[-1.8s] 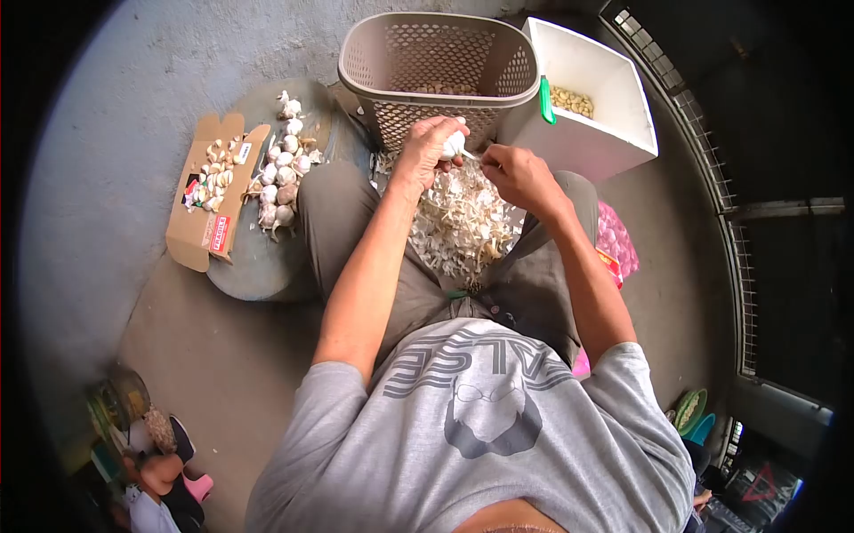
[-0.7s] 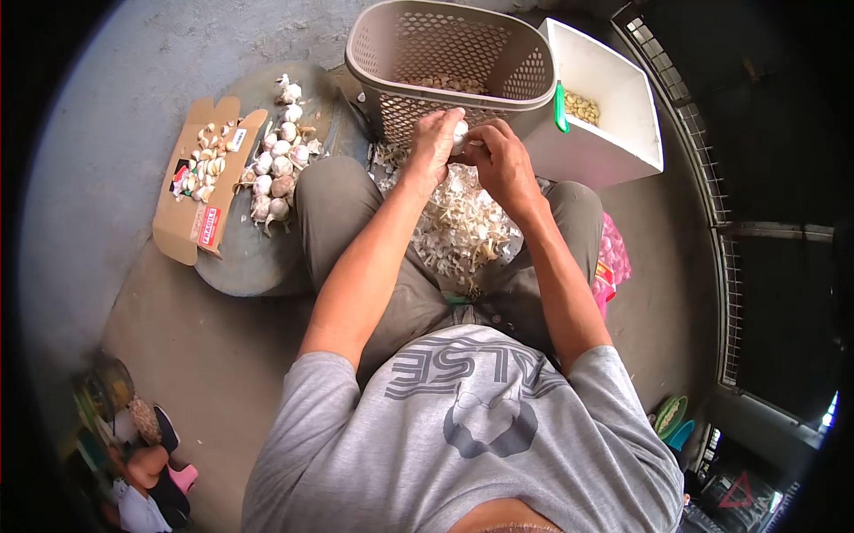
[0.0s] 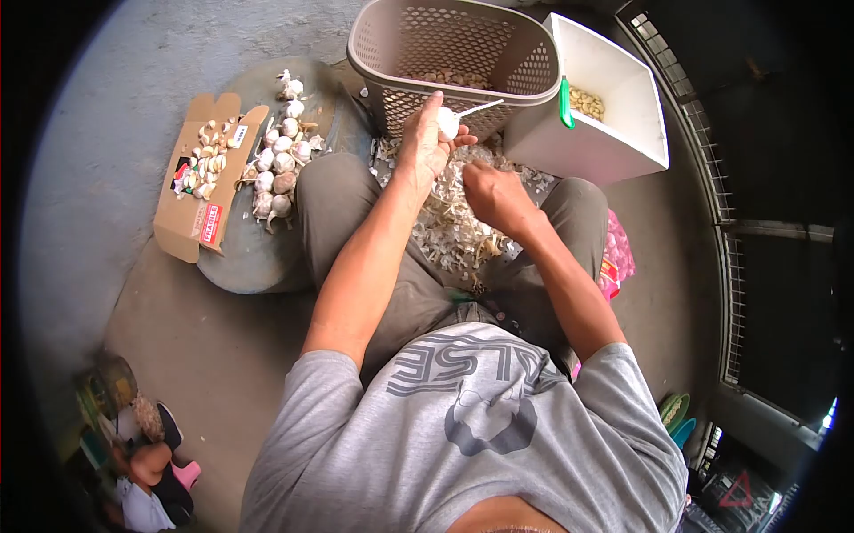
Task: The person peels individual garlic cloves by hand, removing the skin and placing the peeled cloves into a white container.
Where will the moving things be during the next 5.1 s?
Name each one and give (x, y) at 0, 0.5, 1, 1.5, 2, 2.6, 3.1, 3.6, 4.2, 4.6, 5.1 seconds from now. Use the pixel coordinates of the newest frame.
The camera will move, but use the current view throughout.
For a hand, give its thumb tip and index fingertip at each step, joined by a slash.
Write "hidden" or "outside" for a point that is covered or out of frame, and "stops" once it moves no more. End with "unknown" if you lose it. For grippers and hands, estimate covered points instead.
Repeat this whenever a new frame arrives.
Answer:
white garlic bulb: (447, 124) (474, 132) (462, 123) (470, 139) (462, 130) (479, 122) (463, 133) (463, 130) (470, 145) (450, 138) (462, 127)
left hand: (437, 92)/(449, 106) (472, 105)/(474, 121) (439, 87)/(459, 104) (448, 93)/(473, 119) (451, 93)/(464, 118) (463, 90)/(478, 112) (440, 93)/(464, 111) (444, 89)/(470, 98) (468, 120)/(472, 123) (445, 108)/(455, 125) (451, 86)/(464, 111)
right hand: (472, 186)/(474, 183) (480, 128)/(484, 136) (495, 160)/(490, 155) (472, 118)/(476, 114) (472, 112)/(475, 120) (498, 81)/(484, 89) (509, 89)/(497, 105) (483, 82)/(469, 95) (486, 97)/(479, 115) (474, 109)/(465, 128) (484, 119)/(488, 107)

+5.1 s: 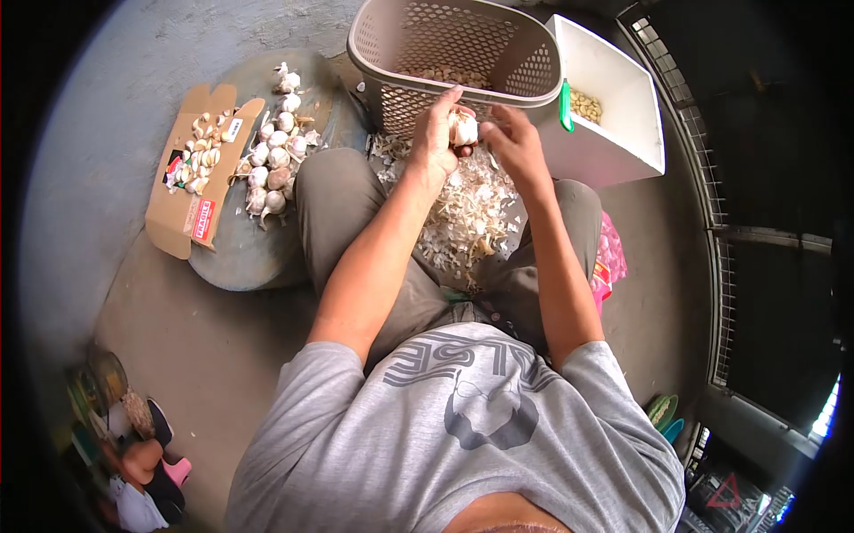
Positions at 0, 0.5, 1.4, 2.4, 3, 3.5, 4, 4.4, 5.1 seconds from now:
white garlic bulb: (463, 128) (453, 125) (483, 146) (480, 139) hidden hidden hidden hidden hidden
small garlic clove: hidden (464, 131) hidden (504, 129) (508, 126) (526, 124) (521, 126) (511, 130) hidden
left hand: (454, 86)/(466, 111) (448, 94)/(449, 103) (490, 102)/(501, 118) (484, 103)/(488, 117) (501, 123)/(503, 126) (485, 117)/(482, 124) (505, 136)/(499, 138) (506, 144)/(501, 152) (518, 146)/(512, 156)
right hand: (486, 120)/(490, 108) (471, 122)/(471, 112) (490, 116)/(495, 116) (501, 131)/(499, 119) (502, 135)/(506, 120) (519, 125)/(520, 114) (522, 129)/(519, 123) (517, 123)/(513, 125) (520, 126)/(515, 132)

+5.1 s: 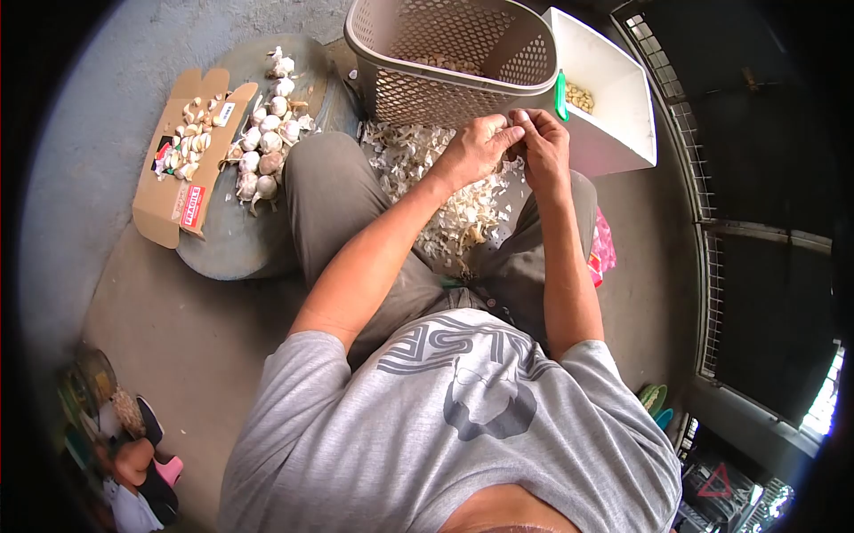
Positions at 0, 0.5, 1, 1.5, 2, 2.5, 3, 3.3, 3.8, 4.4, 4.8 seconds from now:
white garlic bulb: hidden (481, 142) (477, 153) (486, 145) (480, 150) (483, 156) (482, 163) (483, 164) (485, 166) (483, 152) (483, 157)
small garlic clove: hidden hidden (486, 129) (504, 125) (520, 129) (505, 139) (514, 134) (517, 136) (514, 137) (612, 93) hidden
left hand: (517, 131)/(510, 141) (476, 118)/(488, 115) (481, 115)/(490, 120) (487, 105)/(495, 118) (505, 126)/(500, 127) (505, 132)/(500, 135) (509, 136)/(500, 133) (508, 140)/(502, 138) (508, 138)/(501, 142) (495, 109)/(502, 114) (505, 106)/(511, 117)
right hand: (519, 111)/(514, 118) (486, 105)/(493, 111) (496, 123)/(489, 119) (506, 130)/(506, 116) (523, 129)/(517, 116) (509, 144)/(505, 132) (516, 137)/(514, 129) (523, 134)/(524, 129) (518, 138)/(517, 128) (610, 127)/(605, 116) (502, 127)/(502, 119)

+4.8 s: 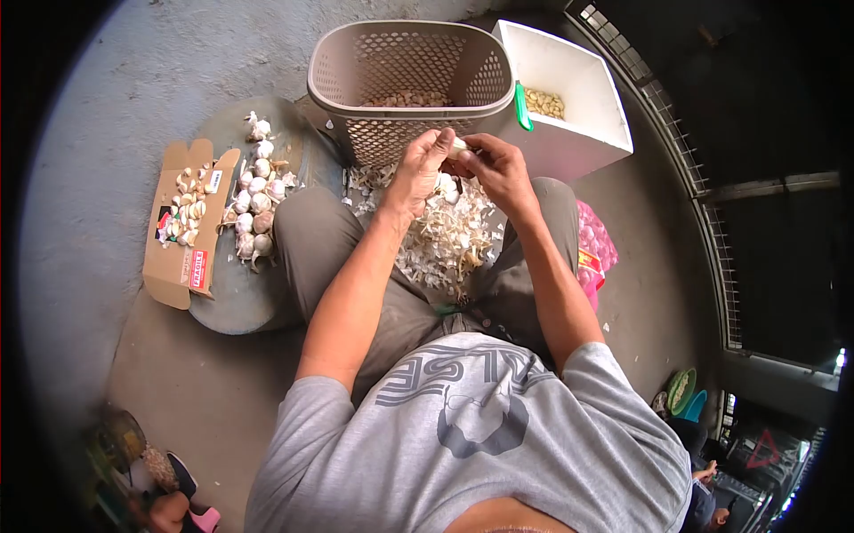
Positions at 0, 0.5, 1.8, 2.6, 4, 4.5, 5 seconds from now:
white garlic bulb: (446, 185) (451, 187) (458, 198) (451, 192) (446, 181) (448, 186) (452, 188)
left hand: (454, 133)/(465, 142) (459, 140)/(465, 143) (457, 134)/(470, 140) (464, 152)/(471, 159) (454, 144)/(452, 151) (454, 139)/(454, 139) (461, 149)/(454, 150)
right hand: (458, 153)/(458, 145) (464, 156)/(467, 147) (465, 158)/(466, 149) (481, 147)/(469, 145) (454, 147)/(453, 148) (476, 139)/(474, 145) (467, 147)/(473, 148)

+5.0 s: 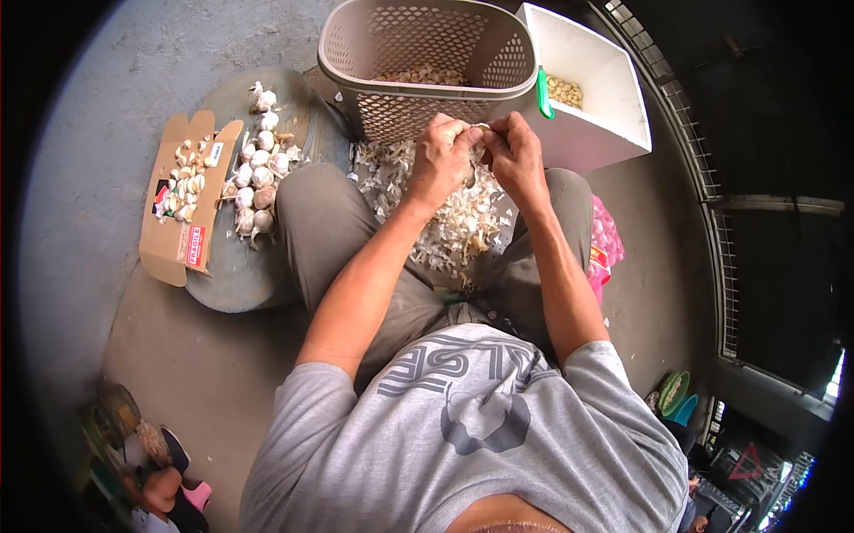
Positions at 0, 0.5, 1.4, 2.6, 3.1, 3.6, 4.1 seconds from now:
white garlic bulb: (468, 173) (457, 157) (447, 150) (449, 148) (438, 141) (434, 133) (435, 121)
plump garlic clove: (482, 129) (473, 102) (454, 50) hidden hidden hidden hidden
pale garlic clove: hidden hidden hidden hidden (444, 152) (493, 84) hidden
left hand: (482, 133)/(473, 133) (462, 117)/(471, 127) (427, 99)/(455, 125) (441, 112)/(446, 126) (425, 99)/(427, 118) (418, 95)/(434, 113) (449, 94)/(447, 126)
right hand: (487, 132)/(493, 133) (499, 144)/(502, 144) (486, 82)/(488, 66) (456, 133)/(460, 132) (447, 152)/(450, 139) (493, 91)/(486, 79) (437, 128)/(452, 134)

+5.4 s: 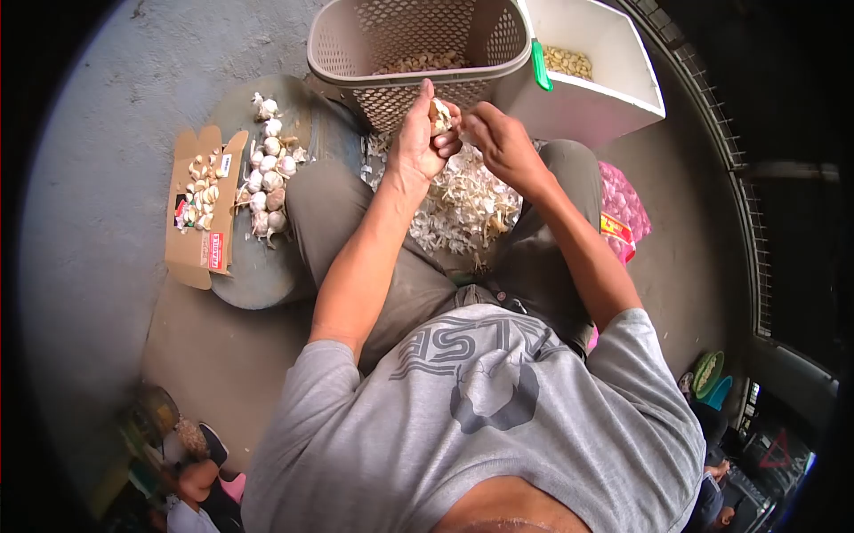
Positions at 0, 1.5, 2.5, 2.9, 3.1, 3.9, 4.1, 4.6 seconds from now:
white garlic bulb: (439, 117) (438, 67) (442, 87) (441, 85) (434, 80) (429, 80) (431, 82) (449, 94)
tan garlic clove: hidden (472, 55) (454, 58) (452, 60) (466, 60) (433, 27) hidden hidden
left hand: (424, 80)/(451, 108) (439, 41)/(451, 54) (449, 52)/(453, 62) (434, 51)/(446, 57) (429, 45)/(440, 55) (431, 42)/(434, 52) (432, 37)/(433, 46) (463, 61)/(465, 65)
right hand: (470, 117)/(472, 123) (473, 56)/(480, 49) (449, 57)/(456, 59) (451, 54)/(460, 53) (466, 41)/(466, 43) (452, 51)/(448, 39) (441, 66)/(439, 58) (466, 31)/(444, 40)

